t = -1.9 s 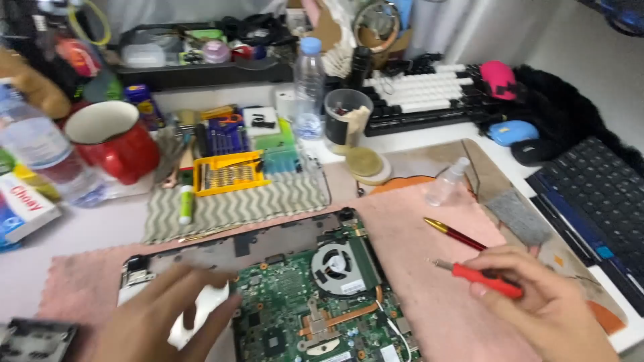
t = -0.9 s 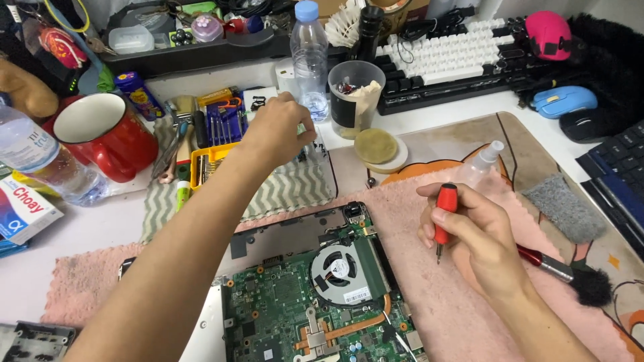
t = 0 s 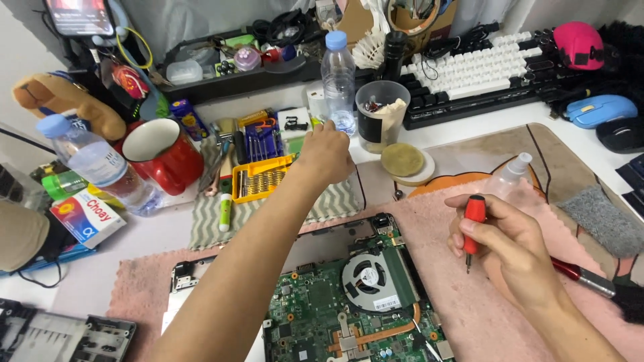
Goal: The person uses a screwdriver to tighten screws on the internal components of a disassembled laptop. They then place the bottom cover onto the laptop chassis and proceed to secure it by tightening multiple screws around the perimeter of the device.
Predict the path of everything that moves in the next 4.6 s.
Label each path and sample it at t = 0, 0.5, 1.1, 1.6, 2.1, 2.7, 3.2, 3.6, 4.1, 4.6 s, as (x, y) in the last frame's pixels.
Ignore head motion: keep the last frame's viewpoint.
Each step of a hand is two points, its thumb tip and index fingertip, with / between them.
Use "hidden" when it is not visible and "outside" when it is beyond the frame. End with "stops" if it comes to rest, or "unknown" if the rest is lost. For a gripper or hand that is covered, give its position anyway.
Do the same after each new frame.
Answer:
red-handled screwdriver: (472, 229) (397, 258) (264, 334) (259, 327) (255, 319) (238, 322) (247, 311) (241, 311) (234, 319) (245, 333)
left hand: (345, 157)/(340, 153) (277, 293)/(286, 303) outside outside outside (250, 347)/(249, 332) (254, 333)/(258, 321) (254, 333)/(257, 323) (267, 330)/(264, 322) (263, 337)/(262, 323)
right hand: (466, 223)/(448, 205) (397, 268)/(398, 233) (253, 352)/(254, 306) (245, 349)/(249, 297) (243, 341)/(250, 296) (229, 357)/(228, 316) (240, 336)/(232, 307) (232, 344)/(229, 302) (237, 339)/(205, 288) (236, 337)/(264, 315)

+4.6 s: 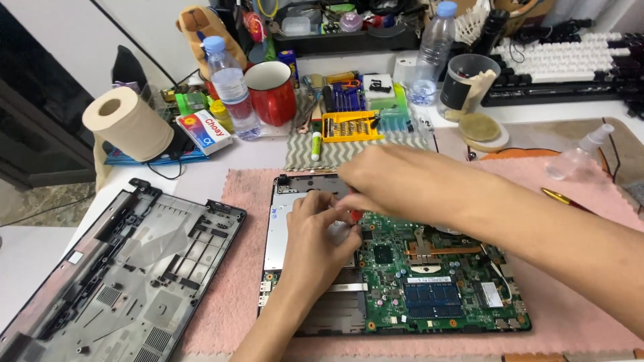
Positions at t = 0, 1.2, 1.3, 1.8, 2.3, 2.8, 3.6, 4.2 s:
right hand: (347, 215)/(372, 203) (363, 204)/(371, 206) (343, 196)/(368, 196) (336, 212)/(385, 197) (347, 228)/(348, 194) (382, 186)/(343, 211) (359, 210)/(381, 204) (365, 215)/(344, 195)

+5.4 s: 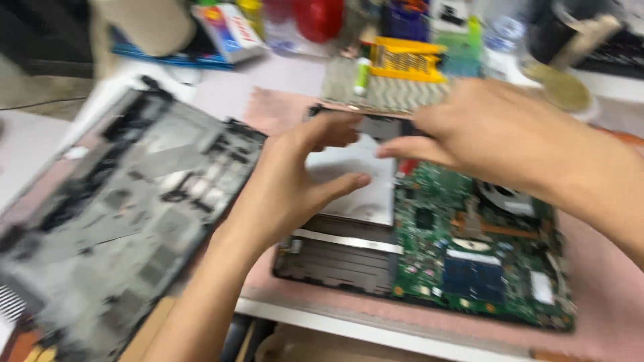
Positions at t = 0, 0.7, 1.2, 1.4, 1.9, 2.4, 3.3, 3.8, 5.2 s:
red-handled screwdriver: (408, 166) (487, 132) (556, 214) (600, 283) hidden hidden (625, 264) (629, 280) (608, 280)
black laptop bottom cover: (123, 221) (127, 226) (298, 135) outside hidden (528, 262) (443, 211) (454, 216) (450, 208)
left hand: (369, 183)/(363, 121) outside/(26, 280) (90, 176)/(143, 184) (283, 140)/(295, 140) (189, 82)/(248, 75) (290, 130)/(329, 127) (318, 151)/(327, 144) (310, 156)/(321, 149) (305, 167)/(292, 146)
right hand: (388, 156)/(445, 146) (497, 101)/(494, 113) (552, 179)/(527, 175) outside/(601, 227) unknown

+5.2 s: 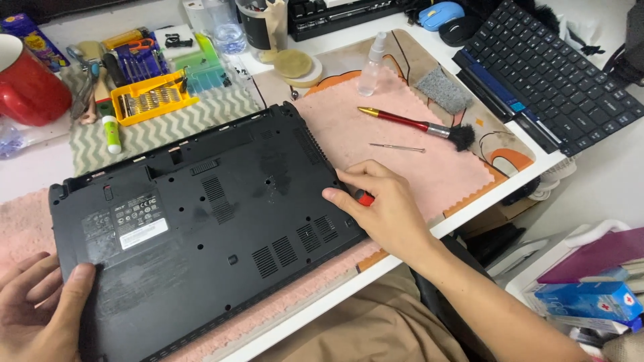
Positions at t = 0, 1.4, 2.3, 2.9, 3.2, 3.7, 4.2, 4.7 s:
red-handled screwdriver: (362, 197) (314, 112) (310, 108) (227, 109) (229, 108) (276, 81) (289, 80) (309, 79)
black laptop bottom cover: (206, 229) (213, 205) (219, 212) (229, 225) (233, 228) (233, 231) (231, 226) (222, 215)
left hand: (87, 267)/(59, 257) (76, 203)/(55, 195) (76, 191)/(68, 184) (137, 165)/(144, 157) (140, 168)/(149, 160) (177, 153)/(182, 154) (246, 129)/(253, 125) (244, 124)/(254, 125)
right hand: (328, 192)/(334, 173) (279, 115)/(284, 104) (277, 118)/(282, 108) (214, 132)/(210, 132) (222, 137)/(218, 135) (266, 109)/(263, 103) (277, 109)/(286, 104) (284, 104)/(288, 105)

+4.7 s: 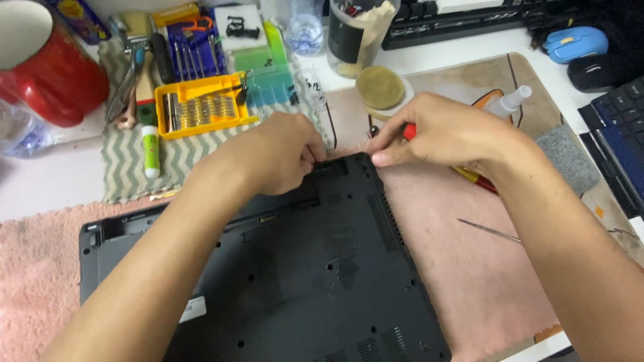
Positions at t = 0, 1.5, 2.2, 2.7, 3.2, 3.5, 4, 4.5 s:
red-handled screwdriver: (410, 132) (424, 220) (467, 332) (405, 276) (394, 273) (390, 263) (425, 180) (314, 86)
black laptop bottom cover: (267, 282) (246, 299) (267, 330) (287, 285) (279, 297) (278, 300) (266, 298) (262, 283)
left hand: (309, 163)/(318, 161) (435, 352)/(362, 228) (281, 359)/(226, 285) outside/(107, 319) (78, 304)/(65, 257) (69, 259)/(74, 277) (96, 249)/(98, 228) (99, 245)/(98, 232)
right hand: (369, 158)/(371, 154) (397, 256)/(403, 240) (414, 361)/(400, 304) (364, 302)/(363, 223) (350, 303)/(364, 250) (343, 290)/(361, 252) (394, 193)/(394, 192) (296, 93)/(293, 88)

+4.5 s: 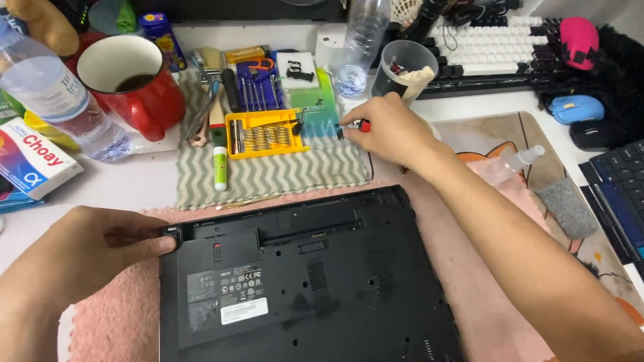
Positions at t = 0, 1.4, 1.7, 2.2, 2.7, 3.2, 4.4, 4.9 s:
red-handled screwdriver: (360, 126) (362, 126) (407, 216) (472, 219) (450, 188) (471, 201) (459, 254) (469, 257)
bunch of small black screws: (340, 133) hidden hidden (388, 254) (386, 255) (384, 255) hidden hidden
left hand: (172, 245)/(166, 234) (179, 202)/(157, 187) (341, 197)/(381, 205) (377, 235)/(414, 237) (389, 252)/(411, 240) (361, 219)/(405, 233) (397, 261)/(412, 243) (390, 242)/(412, 245)
right hand: (346, 130)/(340, 126) (343, 135)/(343, 138) (368, 230)/(362, 228) (428, 220)/(421, 216) (411, 191)/(402, 183) (430, 200)/(417, 188) (421, 255)/(422, 250) (426, 247)/(413, 239)

